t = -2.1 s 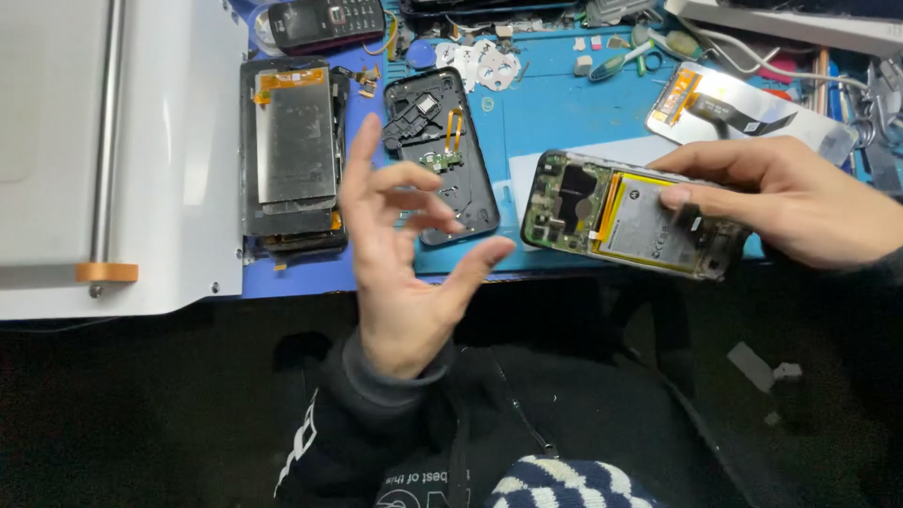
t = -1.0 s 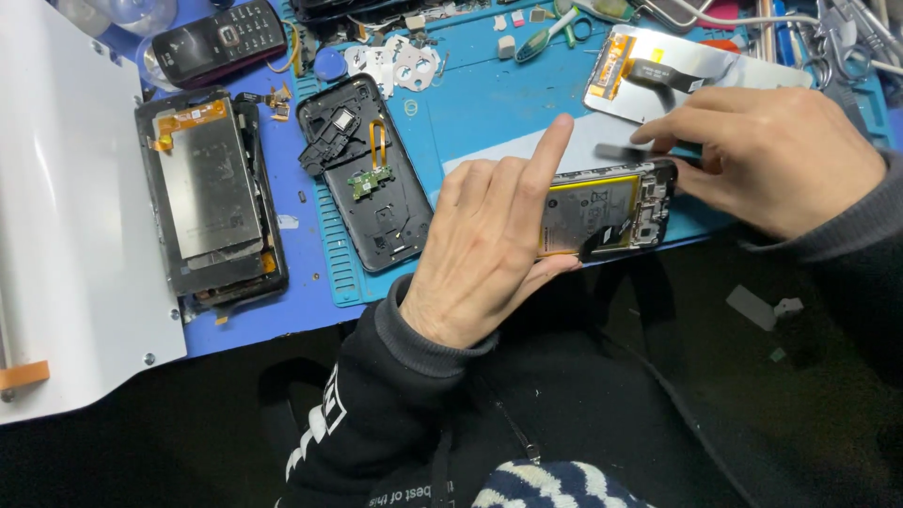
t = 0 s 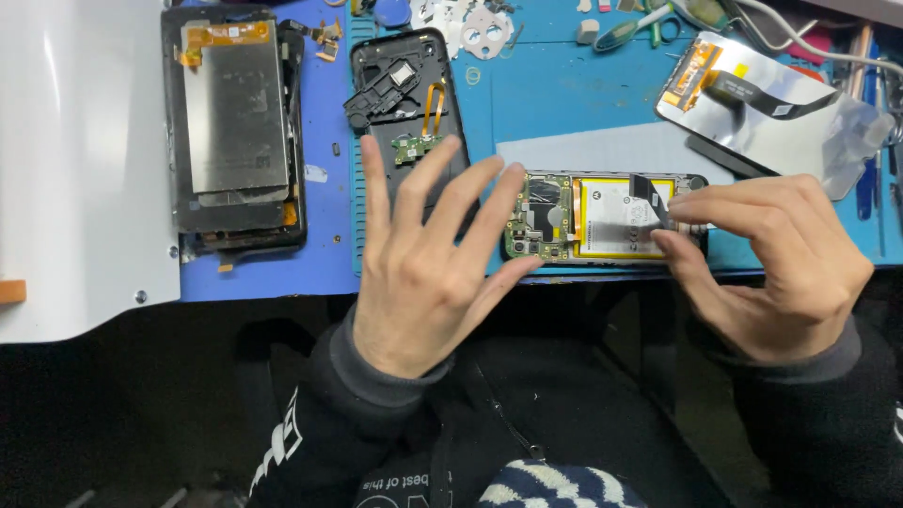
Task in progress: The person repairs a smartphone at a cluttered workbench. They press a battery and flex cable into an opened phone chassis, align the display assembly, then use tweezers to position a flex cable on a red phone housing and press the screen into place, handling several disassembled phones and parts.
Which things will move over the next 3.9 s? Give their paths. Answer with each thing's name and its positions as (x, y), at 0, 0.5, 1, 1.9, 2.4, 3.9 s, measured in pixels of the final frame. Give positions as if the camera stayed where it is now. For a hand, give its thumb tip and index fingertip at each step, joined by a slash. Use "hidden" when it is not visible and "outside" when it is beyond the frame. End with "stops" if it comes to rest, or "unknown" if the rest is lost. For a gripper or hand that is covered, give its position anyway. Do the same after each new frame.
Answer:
opened phone chassis with yellow-edged battery: (607, 219) (588, 214) (594, 209) (602, 207) stops
left hand: (530, 261)/(514, 169) (548, 260)/(542, 219) (569, 260)/(555, 198) (571, 259)/(557, 196) (574, 262)/(561, 192) (580, 260)/(565, 198)
right hand: (664, 226)/(690, 204) (617, 209)/(625, 188) (611, 213)/(614, 192) (637, 223)/(626, 196) stops

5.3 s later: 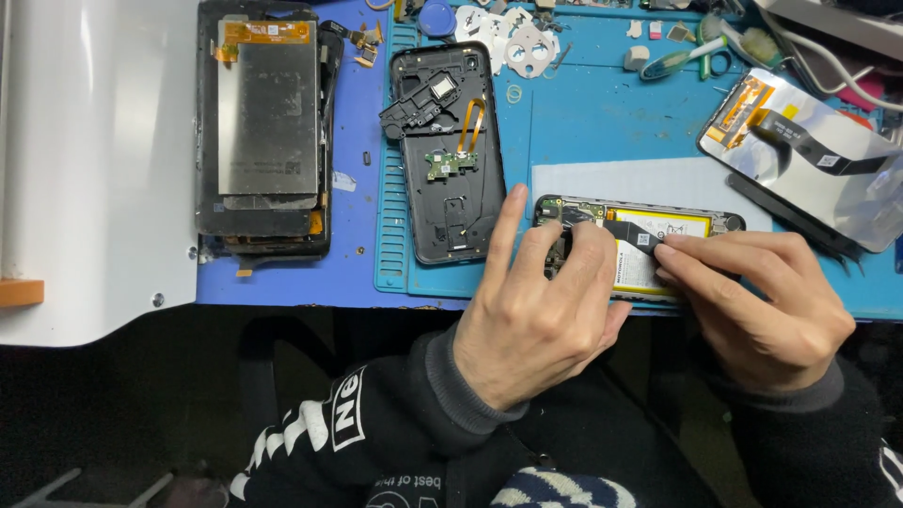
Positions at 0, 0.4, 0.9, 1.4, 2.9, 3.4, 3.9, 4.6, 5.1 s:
left hand: (612, 308)/(602, 235) (614, 308)/(598, 233) (611, 307)/(595, 234) (615, 305)/(603, 232) (617, 312)/(600, 228) (611, 313)/(600, 235) (612, 313)/(596, 232) (616, 313)/(583, 239) (613, 317)/(577, 247)

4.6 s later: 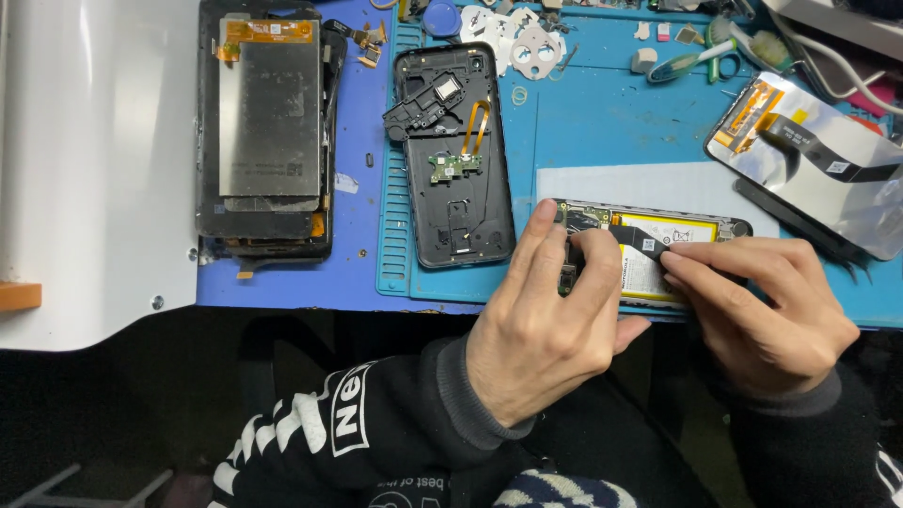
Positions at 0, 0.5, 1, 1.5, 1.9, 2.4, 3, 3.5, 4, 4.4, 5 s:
opened phone chassis with yellow-edged battery: (646, 255) (650, 257) (663, 262) (685, 269) (691, 274) (690, 269) (667, 253) (665, 253) (662, 261) (677, 266) (715, 274)
left hand: (624, 320)/(593, 244) (621, 323)/(586, 251) (634, 335)/(602, 243) (642, 342)/(606, 239) (643, 351)/(598, 248) (625, 328)/(618, 227) (595, 302)/(592, 237) (592, 301)/(589, 240) (589, 309)/(587, 244) (596, 312)/(589, 243) (689, 356)/(705, 296)
right hand: (685, 277)/(675, 253) (685, 279)/(675, 254) (692, 283)/(684, 258) (698, 283)/(693, 251) (696, 285)/(695, 251) (699, 272)/(701, 252) (652, 274)/(648, 265) (635, 277)/(625, 263) (628, 292)/(618, 272) (671, 300)/(662, 275) (820, 304)/(826, 284)

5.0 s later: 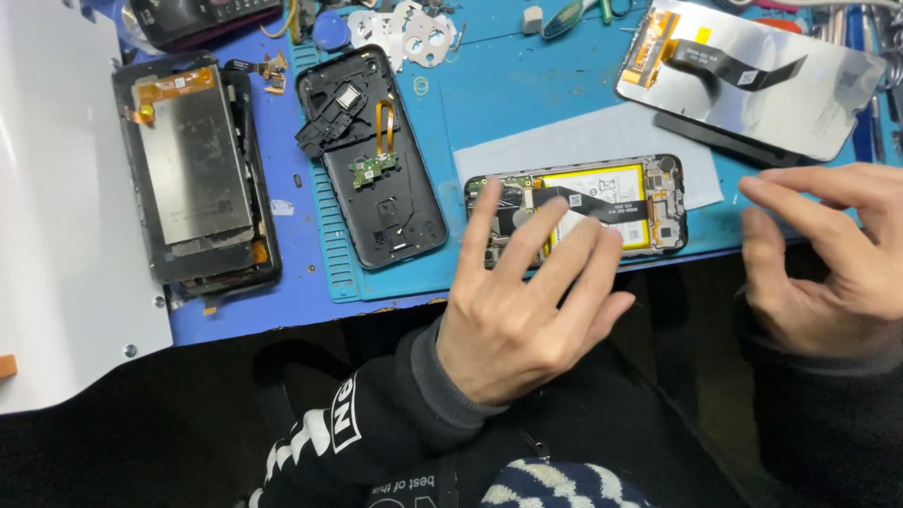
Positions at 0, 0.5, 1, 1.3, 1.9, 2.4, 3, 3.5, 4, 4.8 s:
opened phone chassis with yellow-edged battery: (578, 213) (578, 213) (578, 213) (578, 213) (578, 213) (578, 213) (591, 198) (603, 181) stops
small green circuit board: (372, 169) (378, 154) (361, 167) (362, 165) (371, 143) (375, 148) (639, 186) (705, 166) (684, 165) (684, 168)
left hand: (618, 297)/(609, 235) (367, 187)/(348, 159) (355, 179)/(342, 164) (339, 160)/(318, 139) (367, 179)/(341, 164) (352, 172)/(338, 174) (572, 219)/(563, 189) (654, 227)/(651, 147) (662, 229)/(654, 142) (661, 231)/(656, 153)
right hand: (760, 216)/(755, 194) (708, 185)/(704, 175) (688, 200)/(688, 170) (682, 199)/(681, 173) (670, 189)/(670, 175) (647, 202)/(641, 177) (668, 185)/(689, 147) (724, 186)/(743, 170) (697, 190)/(709, 172) (696, 190)/(713, 170)

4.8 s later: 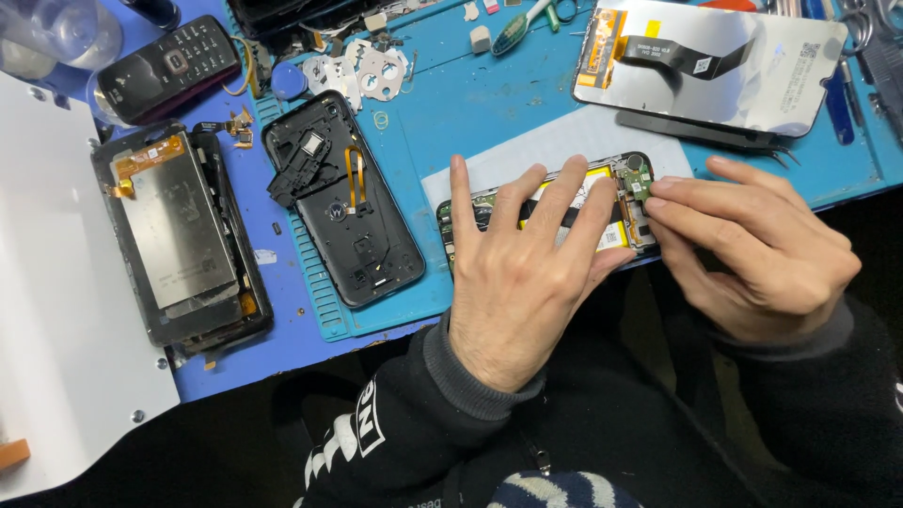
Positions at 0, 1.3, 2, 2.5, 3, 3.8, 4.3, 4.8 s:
left hand: (624, 254)/(603, 180) (624, 262)/(631, 191) (617, 263)/(627, 193) (611, 255)/(618, 209) (612, 254)/(620, 207) (610, 253)/(634, 184) (607, 251)/(630, 182) (605, 268)/(633, 196)
right hand: (653, 209)/(661, 191) (656, 229)/(654, 196) (669, 220)/(662, 198) (655, 225)/(684, 187) (659, 219)/(668, 187) (658, 210)/(666, 199) (663, 230)/(658, 197) (674, 234)/(656, 190)

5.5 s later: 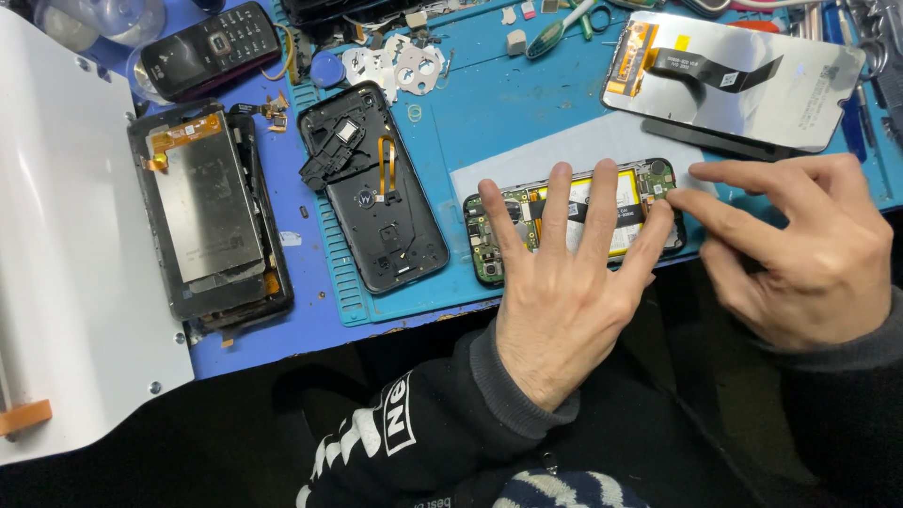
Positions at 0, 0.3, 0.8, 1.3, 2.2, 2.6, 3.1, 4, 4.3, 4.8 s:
right hand: (718, 229)/(681, 191) (725, 233)/(684, 199) (689, 224)/(647, 186) (705, 214)/(667, 179) (691, 210)/(667, 182) (690, 209)/(666, 174) (673, 226)/(640, 192) (695, 220)/(654, 181) (711, 225)/(662, 177) (725, 214)/(666, 175)

